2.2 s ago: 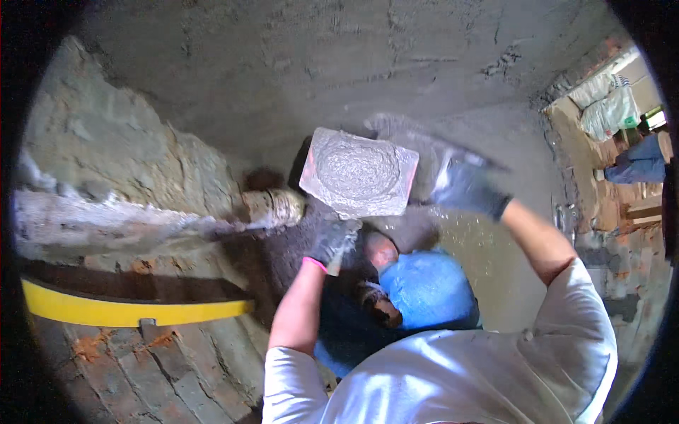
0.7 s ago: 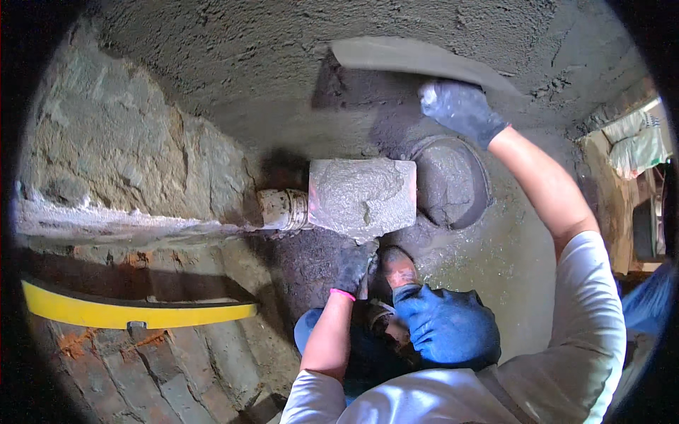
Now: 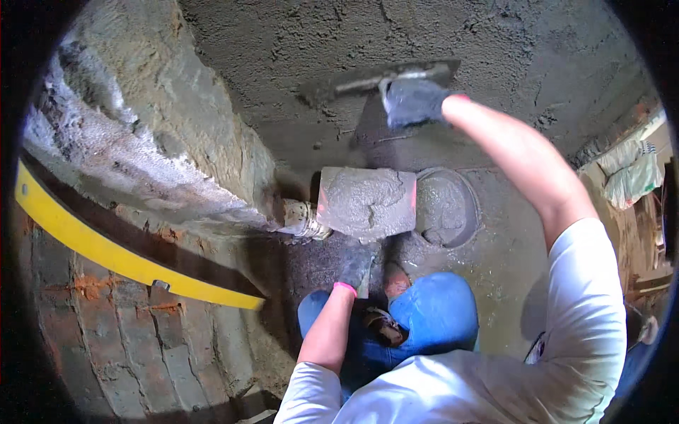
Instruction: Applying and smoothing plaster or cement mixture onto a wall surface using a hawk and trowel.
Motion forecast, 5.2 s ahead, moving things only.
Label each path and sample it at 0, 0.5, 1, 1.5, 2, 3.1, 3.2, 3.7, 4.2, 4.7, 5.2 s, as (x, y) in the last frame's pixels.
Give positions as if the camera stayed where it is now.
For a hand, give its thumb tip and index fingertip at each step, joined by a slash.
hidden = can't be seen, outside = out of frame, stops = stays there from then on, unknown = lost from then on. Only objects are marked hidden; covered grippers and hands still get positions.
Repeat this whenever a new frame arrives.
flat plastering hawk board: (366, 204) (346, 154) (404, 169) (447, 234) (388, 218) (388, 204) (392, 202) (409, 162) (434, 167) (398, 223) (386, 217)
long steel plastering trowel: (390, 78) (398, 197) (454, 149) (492, 172) (469, 130) (483, 94) (491, 89) (439, 189) (469, 183) (469, 171) (461, 129)
left hand: (373, 247)/(371, 242) (365, 213)/(360, 203) (414, 215)/(412, 213) (432, 271)/(431, 274) (390, 254)/(393, 255) (397, 253)/(397, 245) (402, 247)/(403, 247) (414, 219)/(411, 218) (420, 227)/(415, 223) (395, 265)/(397, 266) (389, 253)/(394, 258)
right hand: (397, 107)/(388, 87) (416, 222)/(414, 204) (450, 208)/(454, 202) (485, 190)/(485, 183) (474, 158)/(476, 148) (488, 118)/(491, 104) (487, 127)/(493, 122) (445, 224)/(449, 208) (480, 221)/(479, 211) (467, 178)/(465, 172) (468, 156)/(467, 148)

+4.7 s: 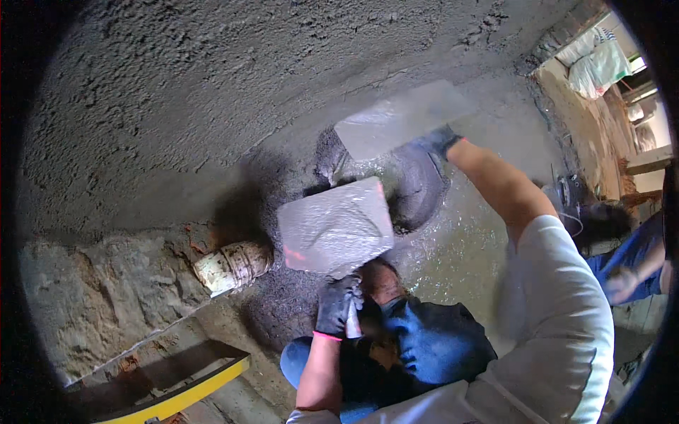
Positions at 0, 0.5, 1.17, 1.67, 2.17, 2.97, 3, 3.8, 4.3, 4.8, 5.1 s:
flat plastering hawk board: (335, 228) (317, 226) (325, 181) (343, 202) (305, 238) (293, 244) (291, 244) (299, 235) (277, 203) (321, 186) (392, 169)
long steel plastering trowel: (403, 120) (369, 72) (363, 203) (394, 155) (323, 125) (288, 142) (287, 137) (291, 121) (370, 96) (367, 155) (482, 162)
left hand: (352, 281)/(356, 281) (339, 270)/(348, 273) (362, 255)/(354, 242) (336, 260)/(325, 256) (337, 281)/(341, 282) (329, 275)/(332, 281) (332, 276)/(335, 283) (341, 275)/(344, 280) (327, 263)/(328, 253) (369, 240)/(361, 236) (359, 239)/(352, 231)
right hand: (403, 130)/(397, 122) (393, 106)/(388, 95) (388, 237)/(390, 219) (413, 191)/(409, 172) (343, 142)/(343, 133) (303, 167)/(301, 155) (303, 164)/(303, 152) (316, 143)/(306, 126) (392, 157)/(385, 132) (407, 223)/(408, 207) (449, 196)/(451, 170)

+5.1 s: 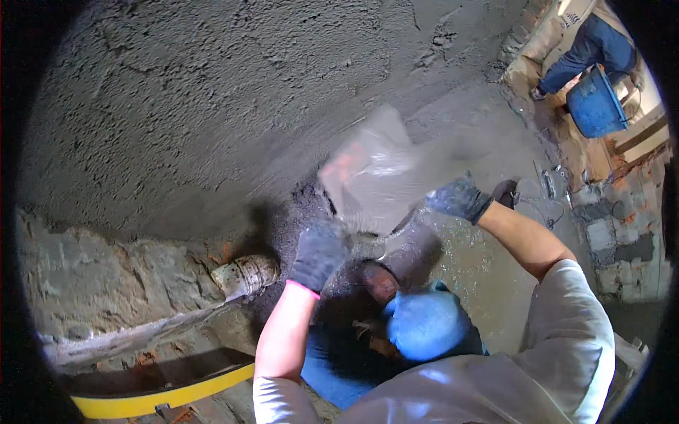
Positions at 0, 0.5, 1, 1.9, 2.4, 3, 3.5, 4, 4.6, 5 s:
flat plastering hawk board: (371, 175) (310, 239) (338, 207) (368, 265) (369, 261) (362, 261) (316, 250) (243, 242) (283, 262) (305, 255)
long steel plastering trowel: (446, 159) (388, 98) (387, 82) (392, 174) (390, 193) (379, 193) (334, 189) (333, 220) (301, 191) (232, 211)
left hand: (349, 233)/(344, 229) (328, 283)/(329, 281) (357, 251)/(358, 250) (369, 306)/(368, 294) (374, 301)/(371, 297) (358, 303)/(356, 298) (327, 294)/(326, 293) (281, 283)/(280, 278) (309, 291)/(310, 287) (329, 291)/(329, 292)
right hand: (421, 192)/(421, 170) (405, 114)/(407, 109) (394, 125)/(393, 114) (394, 187)/(392, 184) (400, 205)/(398, 197) (387, 221)/(387, 213) (377, 237)/(370, 228) (356, 248)/(348, 243) (307, 201)/(299, 187) (251, 225)/(252, 217)

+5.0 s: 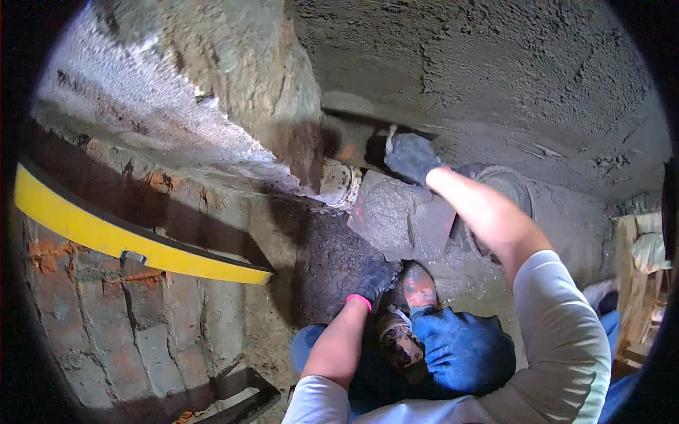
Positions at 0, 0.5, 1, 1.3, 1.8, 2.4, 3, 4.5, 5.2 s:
flat plastering hawk board: (401, 217) (405, 210) (398, 211) (398, 209) (407, 212) (402, 214) (395, 200) (403, 214) (397, 198)
long steel plastering trowel: (382, 124) (410, 66) (399, 77) (401, 94) (402, 49) (376, 95) (473, 114) (435, 140) (427, 166)
left hand: (397, 266)/(391, 265) (403, 262)/(399, 267) (397, 260)/(393, 267) (398, 259)/(394, 265) (404, 263)/(399, 267) (402, 260)/(399, 267) (397, 247)/(392, 254) (406, 258)/(404, 266) (409, 240)/(405, 246)
right hand: (390, 152)/(393, 145) (404, 115)/(406, 104) (394, 129)/(395, 124) (390, 127)/(390, 121) (402, 109)/(412, 103) (376, 135)/(380, 113) (450, 154)/(454, 136) (441, 152)/(443, 139) (448, 208)/(451, 203)

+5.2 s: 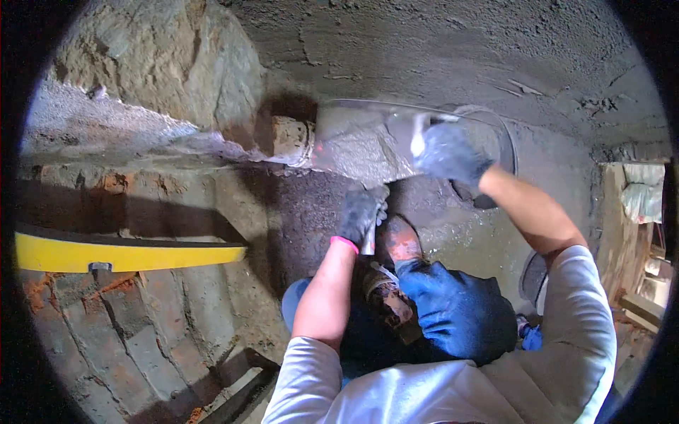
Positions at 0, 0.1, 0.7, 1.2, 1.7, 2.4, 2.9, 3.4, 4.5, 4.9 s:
flat plastering hawk board: (369, 148) (370, 136) (361, 129) (379, 151) (390, 174) (388, 177) (381, 171) (376, 169) (443, 116) (407, 169)
long steel plastering trowel: (398, 110) (402, 138) (409, 115) (463, 121) (363, 92) (367, 89) (395, 57) (394, 70) (484, 147) (466, 91)
left hand: (388, 192)/(383, 198) (387, 185)/(383, 189) (384, 181)/(382, 181) (380, 205)/(379, 205) (385, 227)/(382, 219) (385, 229)/(386, 218) (382, 224)/(382, 216) (381, 217)/(380, 213) (423, 182)/(416, 178) (400, 226)/(399, 228)
right hand: (426, 154)/(428, 148) (427, 180)/(428, 170) (424, 174)/(422, 158) (458, 135)/(457, 118) (367, 114)/(367, 108) (379, 111)/(382, 105) (404, 93)/(406, 80) (405, 104)/(406, 95) (486, 184)/(491, 174) (467, 120)/(469, 110)

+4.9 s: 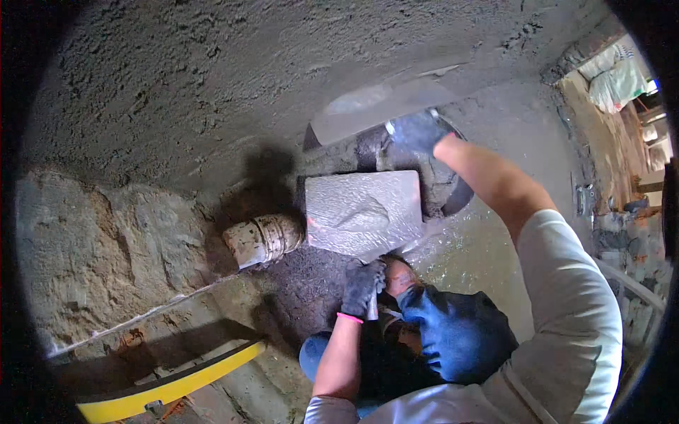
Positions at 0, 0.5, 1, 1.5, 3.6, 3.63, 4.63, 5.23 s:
flat plastering hawk board: (363, 214) (347, 210) (337, 211) (334, 208) (338, 203) (335, 204) (334, 200) (338, 198)
long steel plastering trowel: (382, 108) (394, 43) (359, 126) (367, 99) (413, 49) (411, 46) (424, 56) (432, 109)
left hand: (381, 269)/(380, 271) (367, 255)/(369, 261) (362, 256)/(364, 259) (363, 248)/(365, 252) (362, 247)/(362, 248) (361, 248)/(361, 249) (358, 245)/(357, 247) (358, 244)/(360, 241)
right hand: (397, 137)/(394, 125) (415, 89)/(415, 83) (377, 139)/(373, 129) (384, 148)/(377, 125) (434, 82)/(422, 55) (436, 76)/(426, 52) (417, 112)/(410, 97) (437, 116)/(433, 103)

